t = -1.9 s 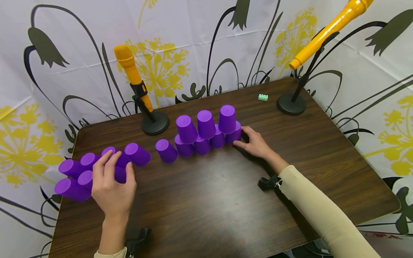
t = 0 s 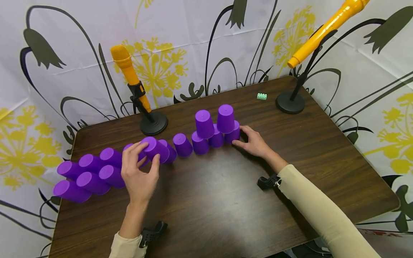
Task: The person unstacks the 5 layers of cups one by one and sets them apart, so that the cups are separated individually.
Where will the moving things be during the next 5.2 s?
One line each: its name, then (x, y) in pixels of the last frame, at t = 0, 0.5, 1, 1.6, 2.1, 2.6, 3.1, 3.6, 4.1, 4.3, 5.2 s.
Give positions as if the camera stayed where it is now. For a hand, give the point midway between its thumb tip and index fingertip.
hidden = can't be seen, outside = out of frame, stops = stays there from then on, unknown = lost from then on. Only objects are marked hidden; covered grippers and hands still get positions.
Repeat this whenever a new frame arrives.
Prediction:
purple plastic cup: (156, 149) (135, 170) stops
purple plastic cup: (205, 124) (205, 124) (205, 124) (205, 124) (205, 124) (205, 124) (205, 125) (174, 148) (75, 205) (67, 212) (70, 211)
left hand: (147, 149) (127, 169) (126, 169) (123, 166) (163, 145) (197, 126) (199, 124) (167, 148) (67, 200) (57, 205) (53, 211)

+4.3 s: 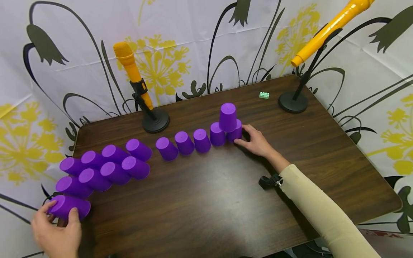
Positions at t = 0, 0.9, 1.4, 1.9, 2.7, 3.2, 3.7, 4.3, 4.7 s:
purple plastic cup: (228, 117) (228, 117) (228, 117) (228, 117) (228, 118) (214, 134) (130, 183) (97, 198) (97, 199)
left hand: (60, 202) (56, 207) (97, 175) (208, 143) (223, 117) (206, 131) (122, 181) (89, 193) (88, 195)

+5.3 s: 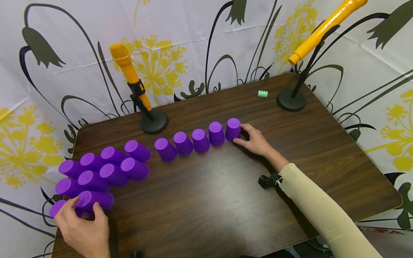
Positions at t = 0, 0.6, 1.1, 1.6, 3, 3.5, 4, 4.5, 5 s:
purple plastic cup: (165, 149) (165, 149) (165, 149) (167, 149) (116, 195) (116, 194) (111, 196) stops
left hand: (81, 198) (130, 168) (159, 144) (160, 144) (107, 189) (106, 190) (109, 183) (168, 157) (177, 142)

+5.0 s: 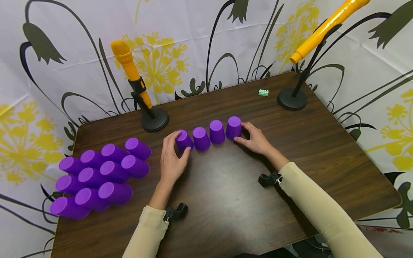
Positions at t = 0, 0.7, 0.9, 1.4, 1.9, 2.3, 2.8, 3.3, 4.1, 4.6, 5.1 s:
purple plastic cup: (185, 141) (173, 160) (156, 173) (137, 184) stops
purple plastic cup: (201, 139) (201, 139) (201, 139) (201, 139) (201, 139) (201, 139) (201, 139) (201, 139) (196, 144) (165, 156) (161, 157)
left hand: (178, 140) (166, 157) (149, 170) (128, 181) (128, 181) (127, 175) (175, 156) (194, 138) (189, 141) (158, 153) (153, 155)

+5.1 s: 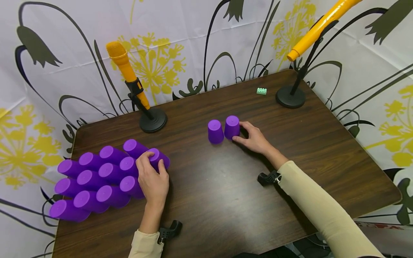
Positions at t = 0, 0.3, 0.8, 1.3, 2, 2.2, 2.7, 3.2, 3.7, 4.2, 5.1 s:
purple plastic cup: (216, 132) (216, 132) (216, 132) (216, 132) (216, 132) (216, 131) (211, 134) (183, 158) (162, 178) stops
purple plastic cup: (232, 127) (232, 127) (232, 127) (232, 127) (232, 127) (232, 127) (232, 127) (232, 127) (232, 127) (232, 127) (200, 134)
left hand: (151, 156) (149, 157) (149, 155) (189, 139) (208, 130) (209, 130) (203, 132) (175, 156) (152, 178) stops
right hand: (226, 131) (226, 131) (226, 130) (227, 131) (227, 131) (226, 130) (227, 130) (227, 130) (227, 130) (226, 130) (195, 135)

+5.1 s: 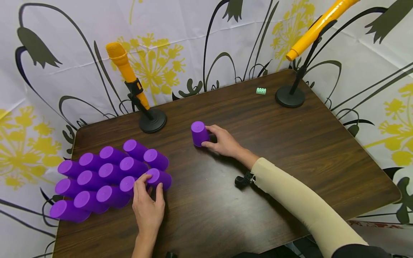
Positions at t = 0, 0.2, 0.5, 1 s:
purple plastic cup: (200, 134) (184, 135) (168, 136) (158, 140)
right hand: (195, 135) (180, 137) (164, 137) (155, 141)

